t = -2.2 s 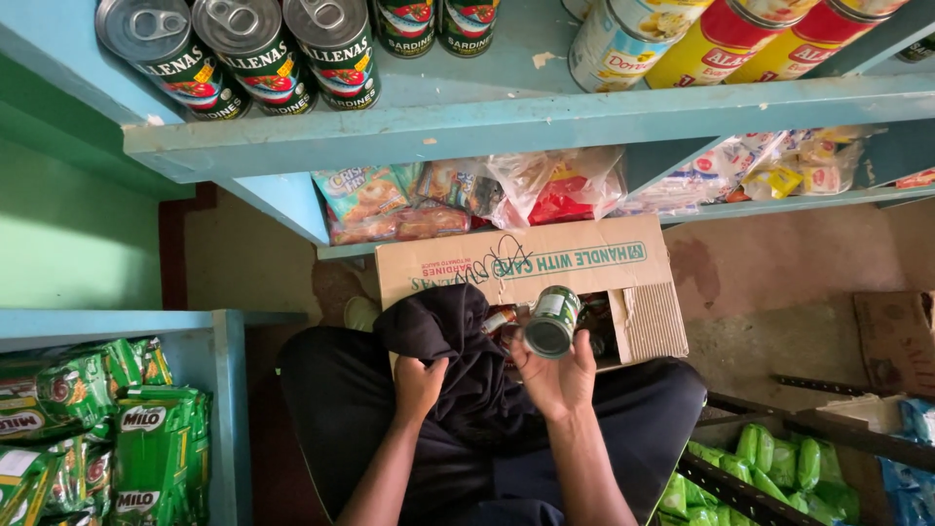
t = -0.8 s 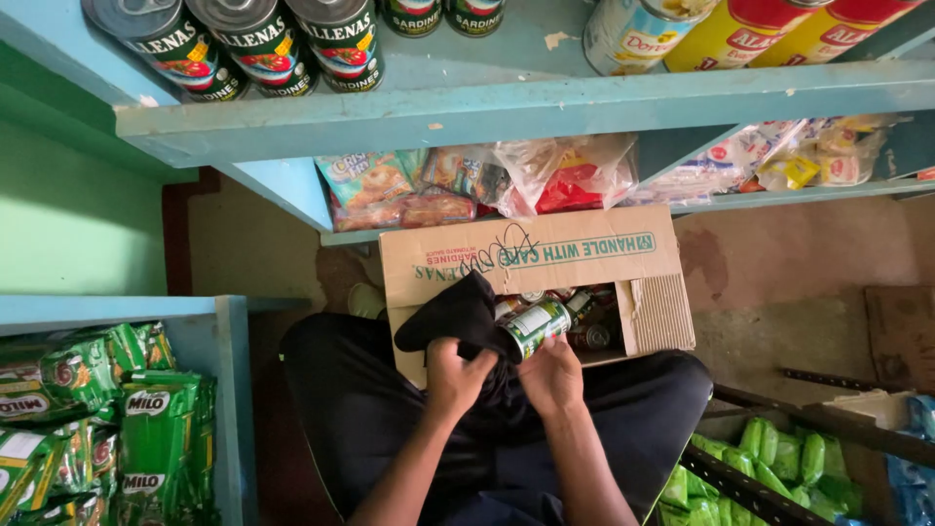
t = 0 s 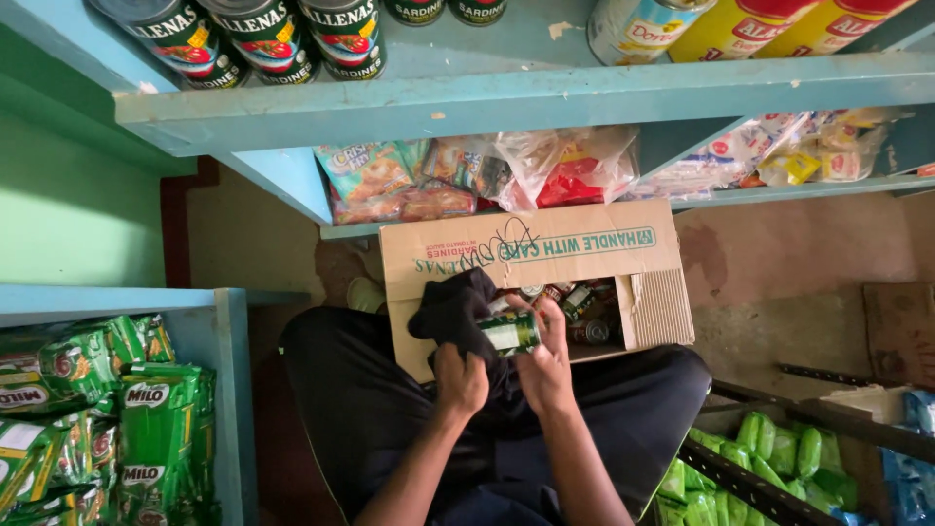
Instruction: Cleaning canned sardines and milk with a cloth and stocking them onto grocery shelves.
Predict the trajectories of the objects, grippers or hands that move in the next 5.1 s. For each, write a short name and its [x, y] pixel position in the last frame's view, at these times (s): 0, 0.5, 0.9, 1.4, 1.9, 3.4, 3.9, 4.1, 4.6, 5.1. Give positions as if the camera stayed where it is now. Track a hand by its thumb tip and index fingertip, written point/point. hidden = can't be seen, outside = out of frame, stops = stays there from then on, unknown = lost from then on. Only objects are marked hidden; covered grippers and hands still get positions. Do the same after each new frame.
black cloth: [457, 317] [447, 320] [444, 321] [445, 322] [451, 317] [474, 405] stops
green sardine can: [508, 333] [492, 340] [499, 348] [497, 343] [499, 355] [505, 346] [481, 328] [456, 308] outside outside
left hand: [479, 339]/[473, 321] [462, 342]/[459, 314] [471, 351]/[464, 313] [471, 355]/[465, 313] [477, 333]/[466, 316] [521, 366]/[505, 310] [499, 343]/[480, 291] [488, 335]/[481, 263] outside outside
right hand: [535, 351]/[541, 303] [515, 368]/[519, 315] [521, 365]/[514, 322] [514, 375]/[517, 317] [505, 379]/[502, 341] [527, 352]/[537, 297] [504, 345]/[505, 329] [496, 349]/[497, 335] [487, 344]/[491, 336] [489, 342]/[495, 339]

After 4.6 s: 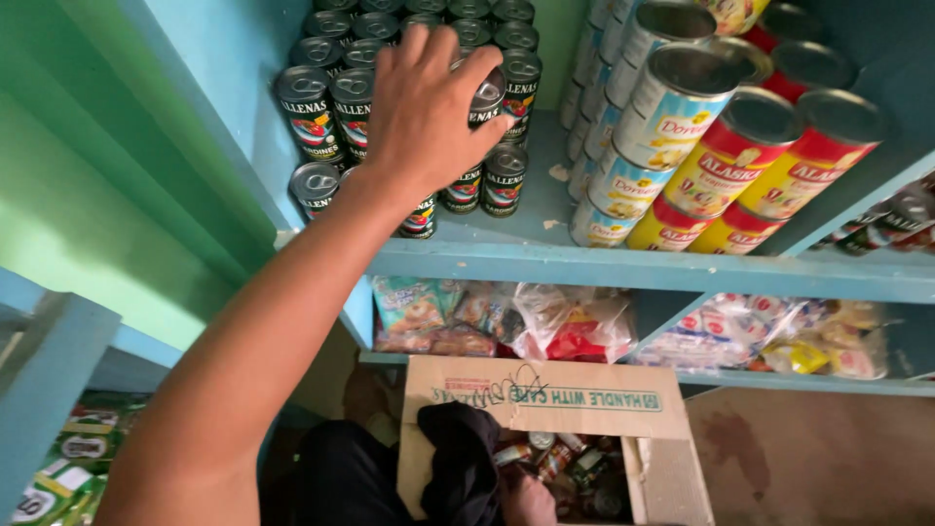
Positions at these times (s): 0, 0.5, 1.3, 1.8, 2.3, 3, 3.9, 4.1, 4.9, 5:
black cloth: [462, 465] [462, 465] [462, 465] [462, 465] [462, 465] [460, 453] [457, 459] [420, 472] [442, 486] [443, 482]
green sardine can: [481, 105] [477, 123] [468, 126] [467, 123] [469, 124] [470, 125] hidden hidden hidden hidden
left hand: [507, 123]/[494, 55] [507, 129]/[484, 76] [483, 149]/[480, 108] [472, 145]/[474, 110] [471, 146]/[474, 111] [483, 439]/[473, 404] [418, 469]/[431, 463] [408, 476]/[434, 468] [413, 467]/[442, 464] [414, 467]/[443, 465]
right hand: [500, 474]/[505, 469] [502, 473]/[509, 472] [504, 476]/[510, 472] [503, 475]/[507, 470] [503, 476]/[506, 470] [522, 465]/[510, 463] [471, 473]/[473, 434] [453, 479]/[449, 443] [524, 429]/[531, 417] [517, 434]/[518, 420]

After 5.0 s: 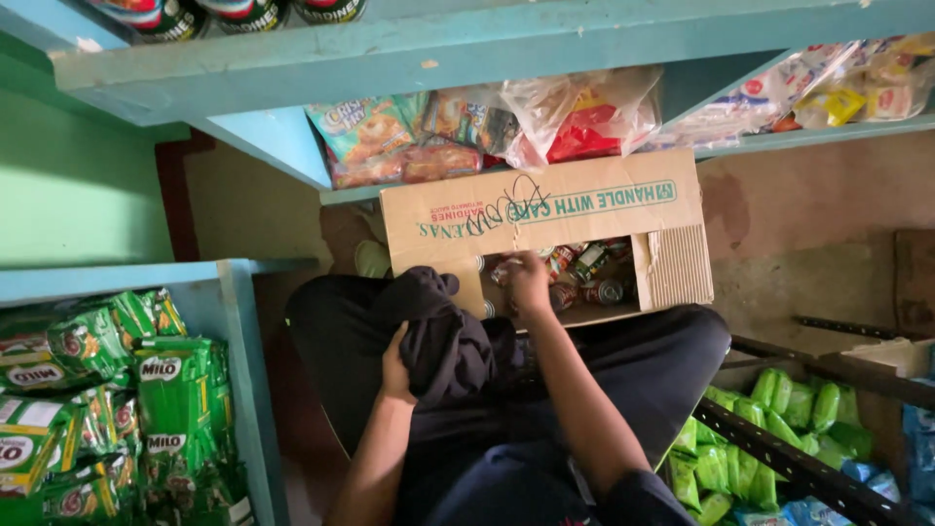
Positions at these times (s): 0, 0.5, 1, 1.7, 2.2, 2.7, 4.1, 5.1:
black cloth: [440, 336] [441, 334] [469, 300] [481, 306] [444, 354] [451, 278] [475, 305] [481, 308]
green sardine can: hidden hidden [545, 299] [573, 346] [543, 301] [496, 317] [507, 341] hidden
left hand: [404, 326]/[435, 317] [399, 325]/[429, 316] [457, 317]/[450, 292] [415, 311]/[392, 288] [465, 355]/[483, 329] [459, 285]/[475, 270] [468, 314]/[481, 303] [479, 332]/[477, 307]
right hand: [508, 268]/[508, 254] [479, 282]/[473, 263] [558, 301]/[549, 270] [605, 332]/[562, 300] [576, 302]/[548, 264] [476, 352]/[499, 290] [483, 345]/[495, 310] [488, 337]/[498, 305]

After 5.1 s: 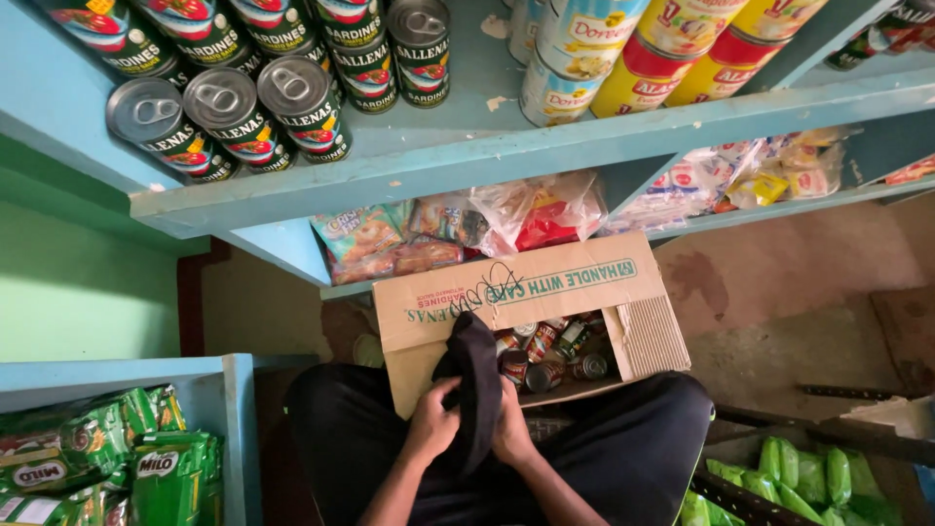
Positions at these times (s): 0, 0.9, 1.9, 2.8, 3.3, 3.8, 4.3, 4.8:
black cloth: [475, 383] [484, 359] [492, 359] [442, 389] [458, 369] [439, 378] [437, 378] [428, 379]
green sardine can: hidden hidden hidden [529, 352] [533, 365] [520, 368] stops
left hand: [467, 403]/[464, 378] [481, 370]/[470, 340] [493, 372]/[479, 342] [425, 368]/[416, 366] [465, 398]/[442, 392] [493, 380]/[482, 363] [492, 372]/[477, 357] [498, 380]/[488, 359]
right hand: [477, 407]/[484, 375] [478, 374]/[486, 340] [484, 374]/[499, 338] [511, 373]/[527, 333] [513, 377]/[536, 338] [502, 384]/[514, 345] [499, 383]/[514, 346] [501, 378]/[507, 342]

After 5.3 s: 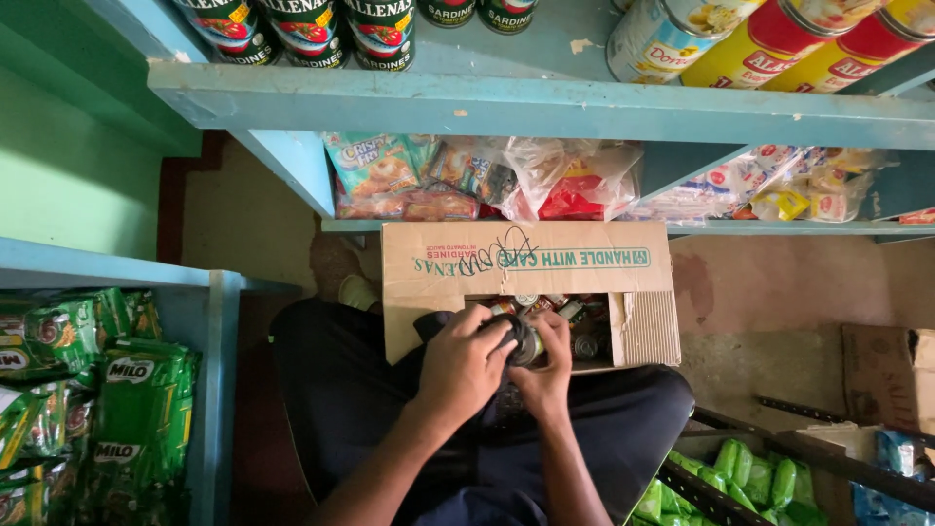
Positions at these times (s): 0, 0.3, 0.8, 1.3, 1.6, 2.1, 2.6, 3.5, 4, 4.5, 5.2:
black cloth: [446, 333] [441, 339] [471, 356] [497, 351] [487, 337] [489, 347] [478, 327] [485, 333] [476, 339] [473, 362] [484, 345]
green sardine can: [524, 342] [532, 336] [561, 321] [556, 322] [531, 306] [533, 327] [521, 331] [520, 347] [523, 344] [550, 340] [523, 352]
left hand: [514, 348]/[510, 332] [516, 361]/[512, 344] [472, 326]/[461, 312] [520, 369]/[516, 350] [543, 345]/[537, 327] [525, 353]/[516, 340] [481, 297]/[471, 289] [520, 332]/[510, 316] [473, 301]/[475, 297] [452, 328]/[455, 325] [519, 337]/[506, 335]
right hand: [509, 356]/[528, 318] [517, 346]/[535, 316] [549, 338]/[580, 294] [588, 319]/[558, 286] [559, 314]/[525, 302] [566, 324]/[530, 314] [555, 313]/[520, 297] [547, 316]/[517, 302] [554, 325]/[525, 307] [596, 325]/[544, 309] [546, 334]/[518, 318]

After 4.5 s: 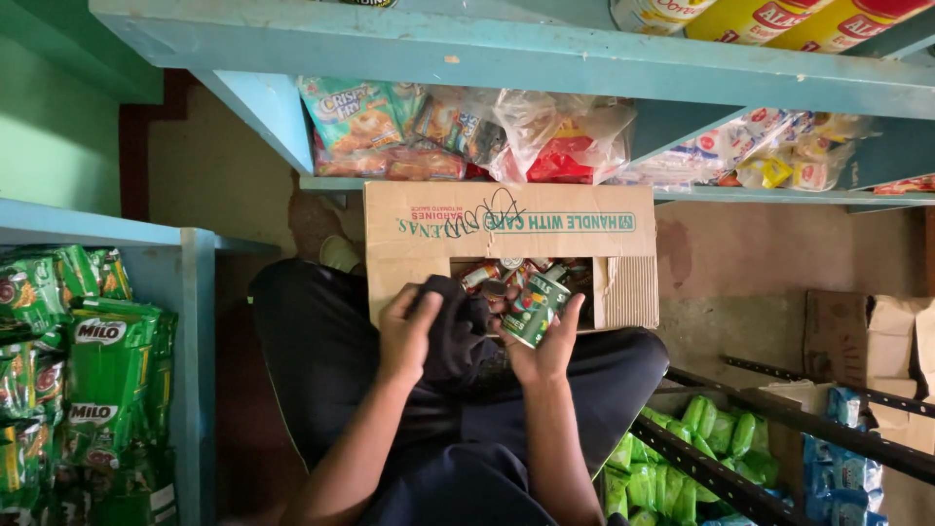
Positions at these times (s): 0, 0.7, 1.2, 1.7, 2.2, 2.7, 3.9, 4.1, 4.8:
black cloth: [454, 330] [468, 314] [462, 330] [460, 337] [445, 323] [445, 319] [432, 322] stops
green sardine can: [535, 310] [505, 320] [514, 325] [530, 318] [503, 312] [506, 310] [530, 313] [528, 312] [538, 315]
left hand: [434, 295]/[437, 291] [504, 306]/[491, 304] [466, 288]/[460, 285] [450, 298]/[449, 296] [515, 343]/[505, 329] [508, 339]/[499, 326] [515, 330]/[506, 315] [516, 321]/[505, 307] [512, 335]/[503, 326]
right hand: [582, 297]/[530, 278] [530, 303]/[502, 286] [550, 304]/[507, 283] [567, 297]/[526, 268] [534, 296]/[500, 277] [535, 295]/[498, 281] [557, 301]/[532, 288] [552, 302]/[531, 290] [564, 302]/[542, 286]

